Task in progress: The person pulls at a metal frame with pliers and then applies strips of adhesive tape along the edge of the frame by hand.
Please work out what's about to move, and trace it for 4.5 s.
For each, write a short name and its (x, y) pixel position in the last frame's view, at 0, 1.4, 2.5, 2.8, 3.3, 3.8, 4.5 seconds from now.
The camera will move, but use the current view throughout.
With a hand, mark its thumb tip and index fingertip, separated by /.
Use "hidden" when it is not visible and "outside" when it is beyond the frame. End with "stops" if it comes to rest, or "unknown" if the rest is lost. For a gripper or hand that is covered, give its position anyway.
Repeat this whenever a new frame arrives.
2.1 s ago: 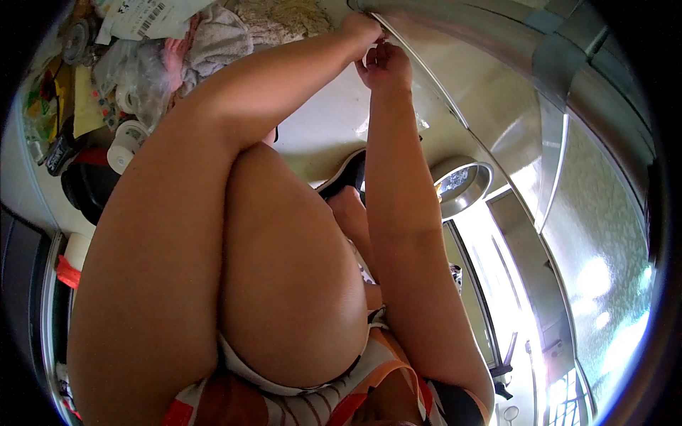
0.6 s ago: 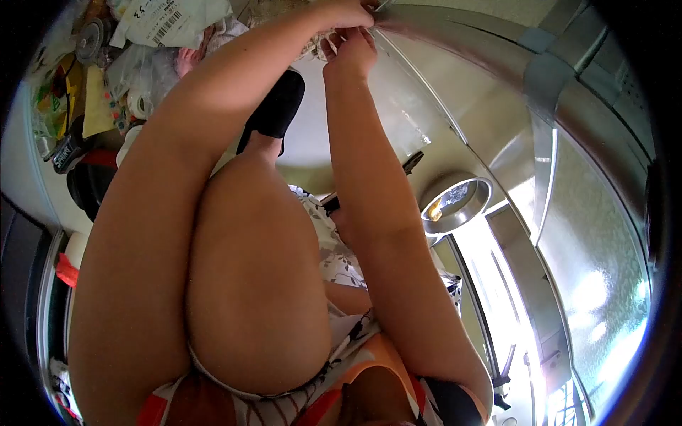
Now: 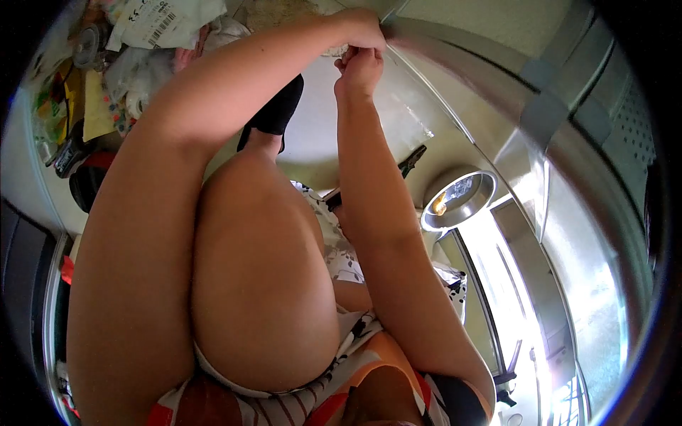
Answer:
thin strip of adhesive tape: (382, 48) (370, 43) (368, 47) (377, 49) (374, 51) (380, 60) (364, 60)
left hand: (378, 51)/(370, 43) (370, 39)/(371, 37) (364, 43)/(359, 39) (381, 50)/(368, 43) (377, 49)/(367, 48) (384, 55)/(384, 60) (368, 60)/(364, 55)
right hand: (368, 39)/(360, 49) (378, 52)/(377, 50) (375, 53)/(371, 49) (373, 54)/(373, 53) (370, 58)/(365, 54) (362, 63)/(359, 61) (366, 66)/(362, 65)

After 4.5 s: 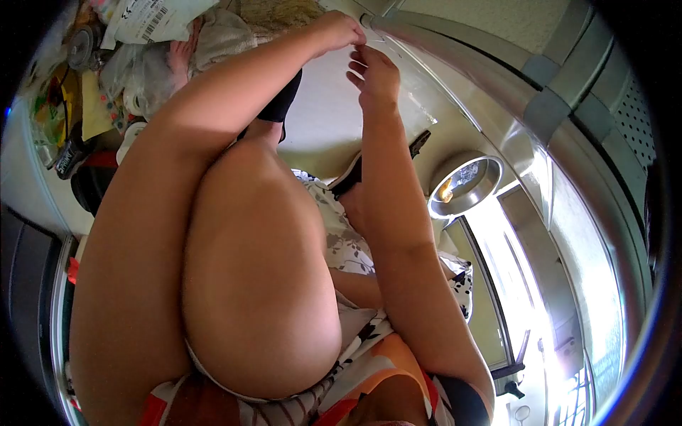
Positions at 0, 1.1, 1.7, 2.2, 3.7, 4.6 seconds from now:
thin strip of adhesive tape: (362, 44) (379, 38) (379, 40) (375, 37) stops
left hand: (367, 44)/(363, 39) (373, 41)/(375, 41) (378, 36)/(379, 38) (375, 37)/(378, 39) (367, 40)/(373, 35) (367, 40)/(371, 35)
right hand: (365, 49)/(361, 49) (379, 45)/(381, 48) (380, 41)/(384, 46) (378, 40)/(378, 47) (386, 44)/(381, 42) (381, 40)/(382, 44)

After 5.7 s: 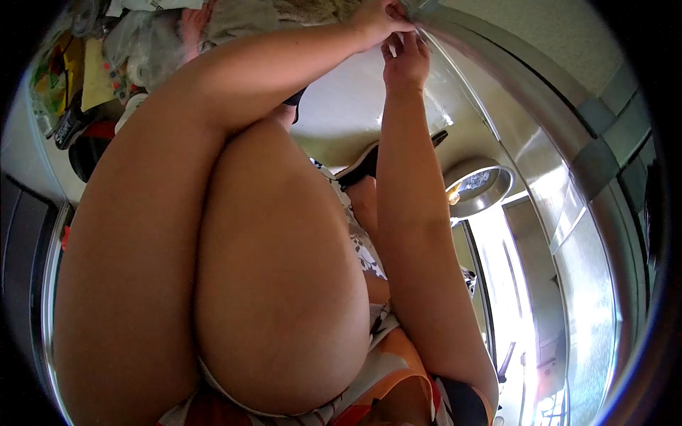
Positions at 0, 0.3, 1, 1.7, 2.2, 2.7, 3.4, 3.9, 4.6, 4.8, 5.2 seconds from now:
left hand: (411, 26)/(402, 16) (407, 21)/(396, 13) (392, 35)/(388, 29) (413, 20)/(409, 5) (408, 18)/(406, 7) (416, 31)/(413, 34) (420, 36)/(414, 34) (417, 36)/(415, 36) (420, 36)/(417, 37) (418, 36)/(412, 35) (416, 28)/(402, 23)
right hand: (410, 31)/(410, 29) (402, 37)/(398, 36) (403, 41)/(399, 42) (404, 36)/(402, 36) (417, 41)/(414, 40) (415, 52)/(423, 48) (426, 45)/(426, 44) (427, 46)/(421, 41) (423, 49)/(425, 44) (421, 43)/(419, 39) (417, 47)/(414, 47)

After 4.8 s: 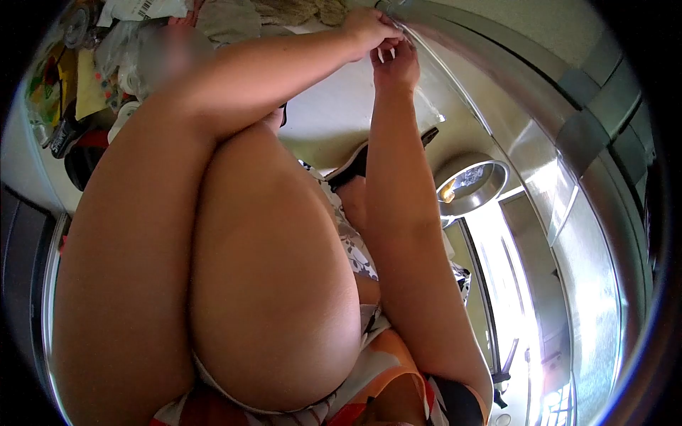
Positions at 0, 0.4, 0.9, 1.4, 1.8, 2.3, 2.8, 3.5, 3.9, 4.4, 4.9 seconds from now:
left hand: (401, 32)/(395, 32) (398, 25)/(384, 21) (403, 33)/(394, 37) (399, 32)/(391, 35) (397, 36)/(388, 38) (404, 37)/(399, 39) (407, 35)/(400, 39) (398, 27)/(393, 31) stops
right hand: (404, 39)/(402, 35) (400, 43)/(396, 43) (389, 49)/(392, 48) (407, 47)/(402, 50) (410, 38)/(404, 37) (407, 52)/(409, 44) (403, 44)/(400, 45) (410, 47)/(407, 46) (412, 45)/(407, 41) (408, 40)/(403, 38) (412, 48)/(410, 41)

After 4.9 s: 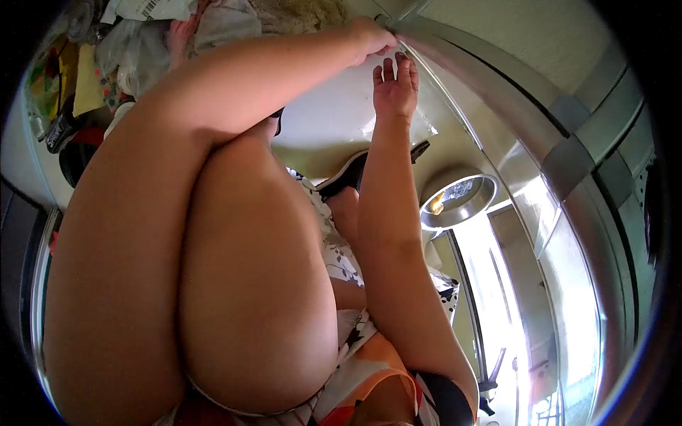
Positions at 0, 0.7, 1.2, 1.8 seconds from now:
left hand: (397, 46)/(392, 47) (397, 44)/(396, 47) (366, 30)/(363, 30) outside
right hand: (408, 63)/(407, 56) (403, 53)/(401, 52) (407, 76)/(403, 71) (438, 196)/(436, 191)

